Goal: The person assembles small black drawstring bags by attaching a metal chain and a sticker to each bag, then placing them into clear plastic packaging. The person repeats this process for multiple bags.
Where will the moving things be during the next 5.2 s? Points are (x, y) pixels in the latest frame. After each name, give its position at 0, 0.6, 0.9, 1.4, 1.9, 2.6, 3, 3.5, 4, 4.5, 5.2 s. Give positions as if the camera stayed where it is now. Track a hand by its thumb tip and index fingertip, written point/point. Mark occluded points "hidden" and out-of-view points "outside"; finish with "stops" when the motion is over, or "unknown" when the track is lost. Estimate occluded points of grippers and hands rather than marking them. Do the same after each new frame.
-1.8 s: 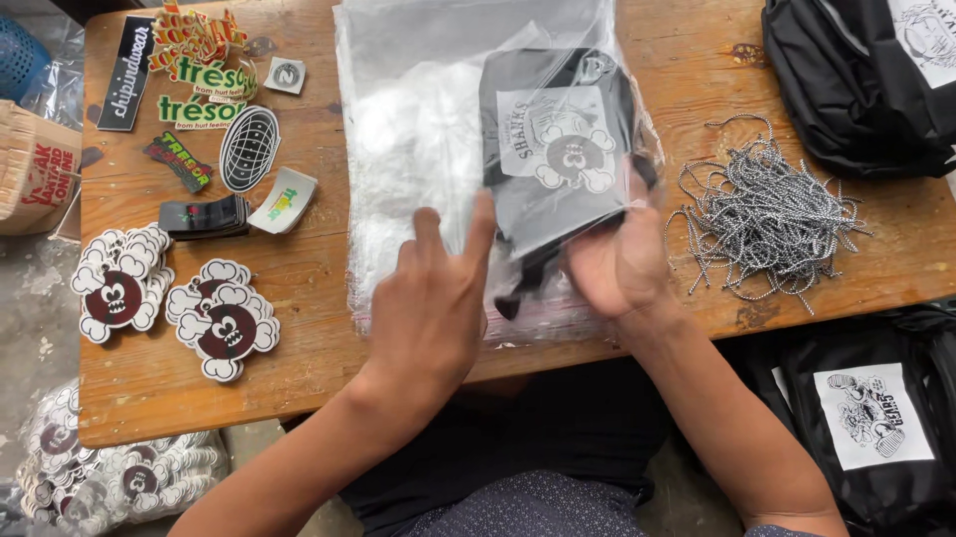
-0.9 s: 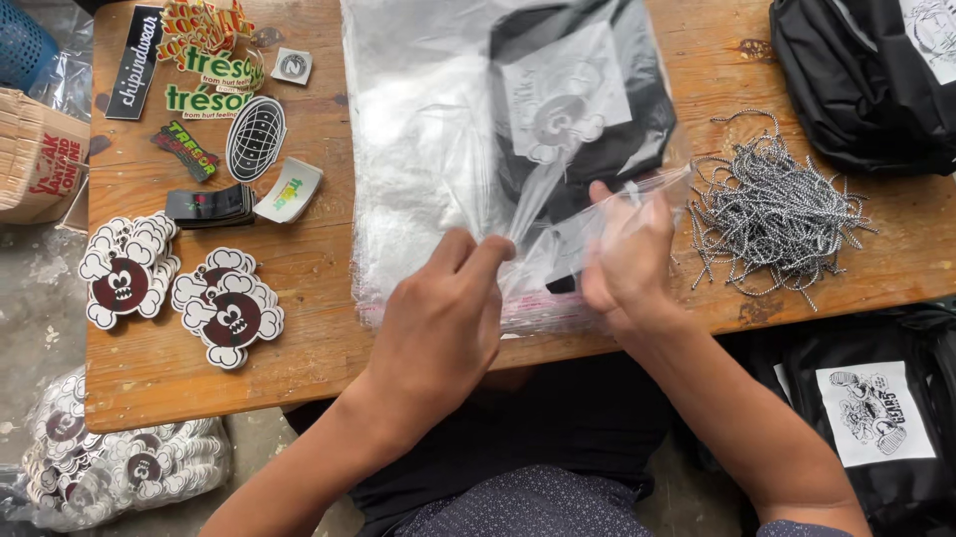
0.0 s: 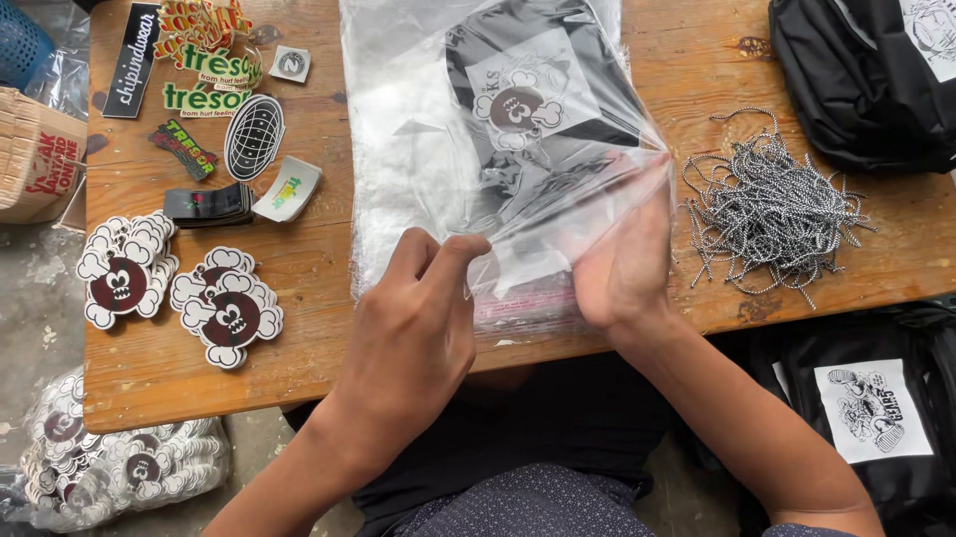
black pouch with Sharks patch and skull tag: (541, 101) (537, 153) (537, 153) (537, 153) (528, 153) (528, 143) stops
clear plastic bag: (515, 157) (499, 168) (495, 180) (496, 196) (500, 199) (487, 183) (487, 183) (487, 183) (487, 183) (497, 198) (497, 187)
white sticker with green logo: (288, 188) (288, 188) (288, 188) (288, 188) (288, 188) (288, 188) (288, 188) (282, 192) (397, 144) (603, 284) (575, 189)
left hand: (448, 287)/(483, 247) (403, 310)/(440, 270) (411, 309)/(428, 287) (411, 343)/(425, 305) (499, 225)/(477, 156) (350, 156)/(340, 121) (217, 167)/(211, 141) (205, 174)/(208, 156) (355, 168)/(342, 129) (495, 322)/(513, 275) (532, 246)/(547, 248)
right hand: (664, 159)/(594, 130) (649, 239)/(609, 221) (578, 351)/(595, 275) (630, 328)/(628, 323) (550, 223)/(562, 155) (418, 164)/(432, 118) (310, 201)/(284, 190) (305, 195)/(303, 195) (413, 150)/(392, 143) (626, 310)/(604, 287) (520, 265)/(566, 187)

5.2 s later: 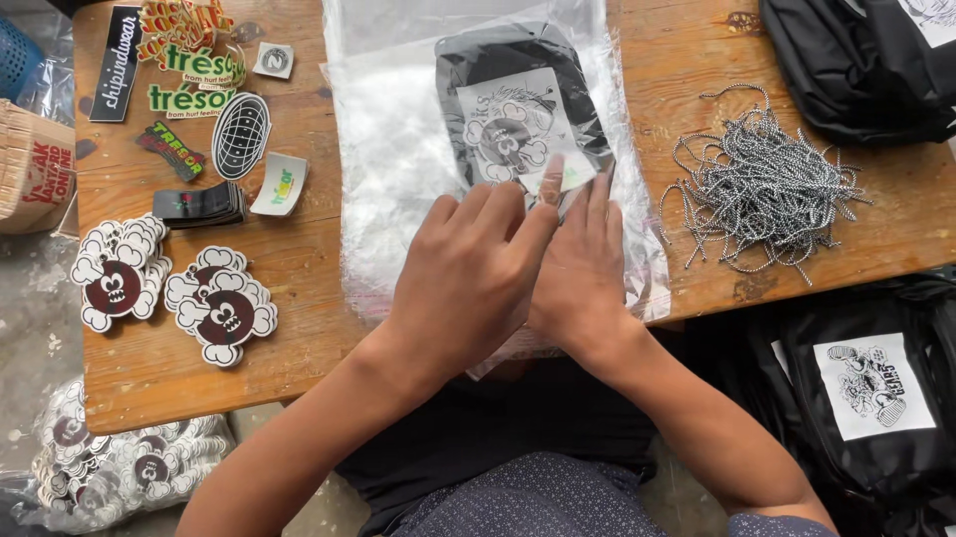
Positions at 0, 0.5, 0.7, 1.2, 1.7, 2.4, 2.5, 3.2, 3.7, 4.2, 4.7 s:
clear plastic bag: (485, 172) (488, 171) (485, 172) (485, 173) (481, 174) (479, 173) (480, 173) (478, 174) (479, 174) (483, 180) (484, 195)
white sticker with green logo: (565, 172) (547, 192) (572, 173) (554, 193) (571, 158) (546, 131) (540, 134) (533, 124) stops
left hand: (518, 227)/(534, 228) (518, 233)/(539, 210) (511, 245)/(528, 234) (497, 247)/(510, 254) (506, 258)/(522, 255) (510, 255)/(517, 262) (506, 257)/(516, 261) (499, 257)/(512, 266) (503, 262)/(510, 268) (430, 322)/(465, 276) (414, 380)/(404, 309)
right hand: (513, 250)/(556, 170) (516, 252)/(542, 183) (515, 236)/(556, 163) (528, 246)/(525, 217) (512, 238)/(539, 203) (505, 229)/(535, 151) (506, 228)/(534, 152) (496, 198)/(529, 128) (480, 222)/(517, 141) (504, 333)/(537, 251) (626, 351)/(630, 339)

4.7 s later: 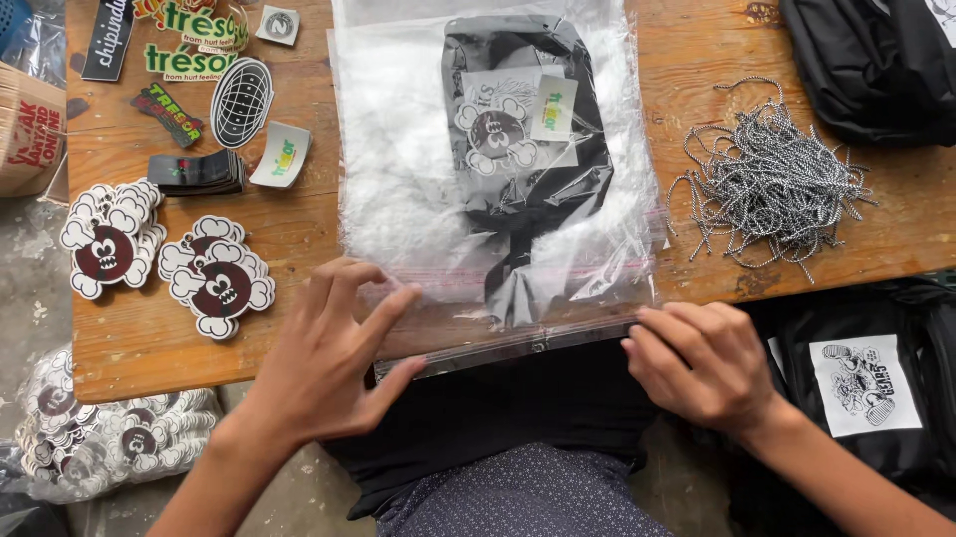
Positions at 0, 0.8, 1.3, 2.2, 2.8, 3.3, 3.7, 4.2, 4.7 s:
clear plastic bag: (493, 176) (494, 152) (488, 119) (489, 114) (491, 110) (490, 112) stops
left hand: (418, 358)/(411, 286) (382, 307)/(416, 269) (359, 197)/(394, 226) (372, 149)/(356, 180) (385, 153)/(350, 175) (490, 238)/(475, 143) (491, 233)/(475, 143) (486, 232)/(464, 140) (478, 224)/(457, 145)
right hand: (632, 338)/(637, 326) (661, 247)/(608, 234) (648, 170)/(619, 212) (600, 138)/(626, 173) (602, 155)/(620, 145) (616, 154)/(632, 156) (570, 177)/(569, 129) (539, 198)/(553, 134) (536, 197)/(552, 137)

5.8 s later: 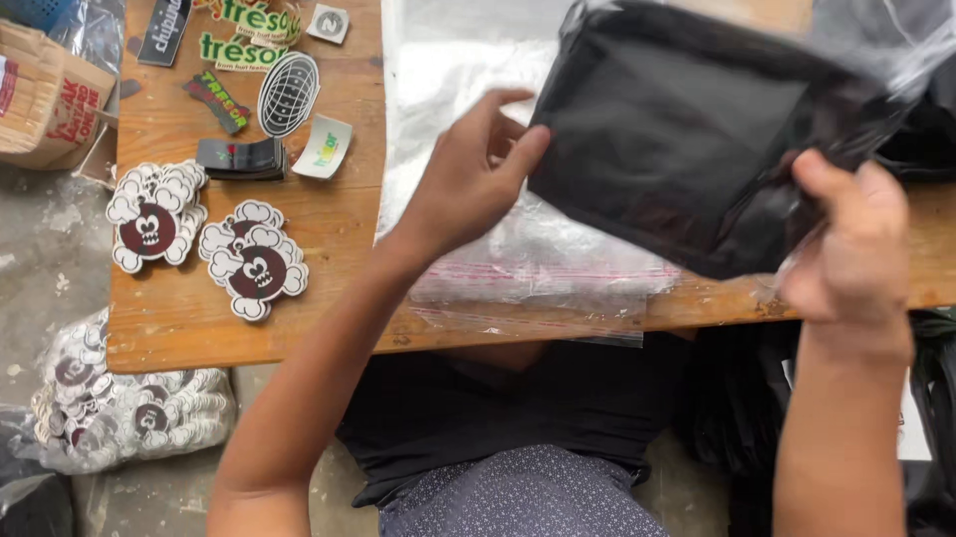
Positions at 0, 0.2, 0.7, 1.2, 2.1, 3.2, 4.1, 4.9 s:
black pouch with Sharks patch and skull tag: (710, 142) (565, 188) outside outside (264, 486) hidden hidden hidden
clear plastic bag: (732, 134) (580, 172) outside outside (262, 485) hidden hidden hidden
black pouch with Bears patch: (878, 421) (878, 421) (878, 421) (878, 421) (878, 421) (878, 421) outside (531, 158)
left hand: (544, 137)/(525, 96) (437, 214)/(422, 186) outside outside outside (918, 432)/(927, 410) (937, 295)/outside (471, 181)/(447, 161)
right hand: (800, 158)/(801, 145) (671, 186)/(657, 187) (141, 381)/(125, 358) (211, 474)/(216, 462) (279, 411)/(283, 396) outside outside (625, 123)/(628, 134)

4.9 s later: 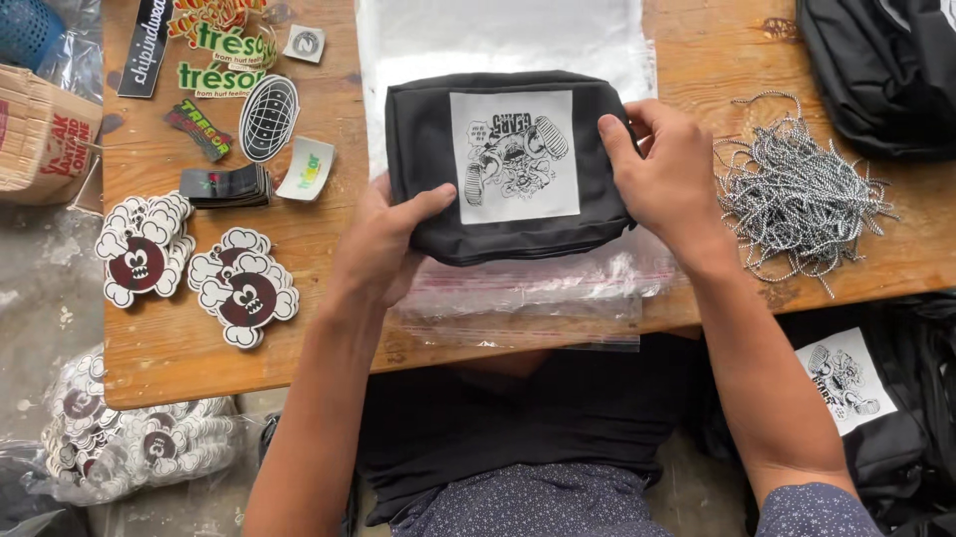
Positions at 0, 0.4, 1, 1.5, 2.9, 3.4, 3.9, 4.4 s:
black pouch with Bears patch: (512, 161) (519, 133) (529, 121) (472, 71) (520, 176) stops
metal ball chain: hidden hidden hidden hidden hidden (817, 131) (860, 96) (799, 161)
left hand: (450, 188)/(427, 170) (473, 202)/(473, 145) (467, 212)/(457, 158) (472, 147)/(456, 116) (514, 155)/(469, 112) (755, 166)/(742, 149) (887, 165)/(858, 161) (733, 223)/(695, 241)
right hand: (601, 120)/(606, 131) (518, 266)/(518, 147) (647, 110)/(687, 105) (593, 163)/(646, 128) (625, 133)/(643, 135) (806, 122)/(818, 119) (881, 116)/(868, 118) (914, 81)/(885, 84)

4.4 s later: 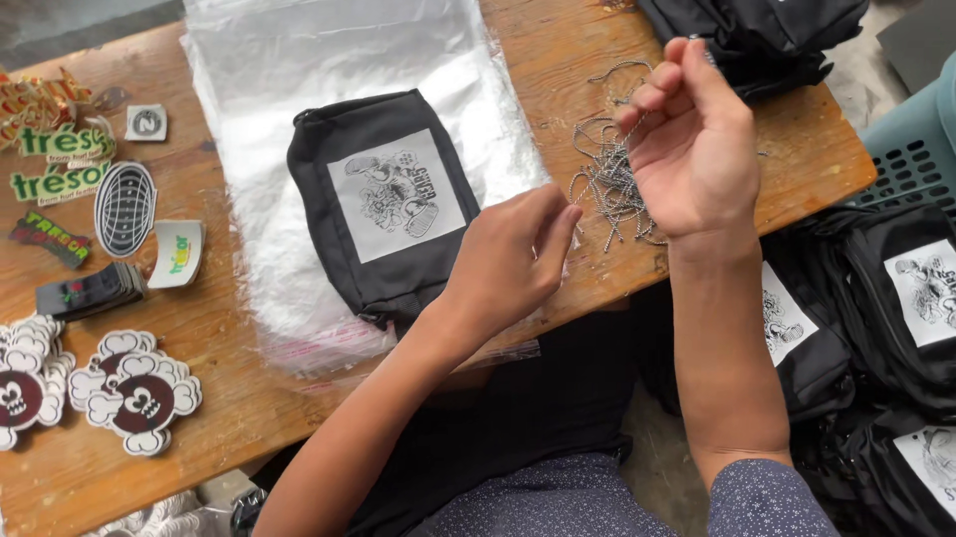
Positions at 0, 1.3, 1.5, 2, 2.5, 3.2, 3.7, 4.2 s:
metal ball chain: (627, 134) (283, 301) (293, 292) (271, 315) (248, 339) (236, 232) (452, 208) (407, 193)
skull and crossbones tag: (143, 404) (143, 404) (143, 404) (141, 383) (127, 400) (162, 289) (365, 210) (389, 218)
left hand: (576, 211)/(547, 236) (102, 456)/(89, 472) (124, 445)/(103, 468) (57, 455)/(43, 471) outside (146, 306)/(141, 323) (352, 233)/(347, 239) (374, 238)/(374, 235)
right hand: (695, 39)/(674, 46) (121, 414)/(147, 364) (132, 394)/(157, 353) (136, 372)/(173, 355) (130, 391)/(166, 382) (213, 254)/(255, 256) (416, 200)/(429, 208) (412, 206)/(420, 200)

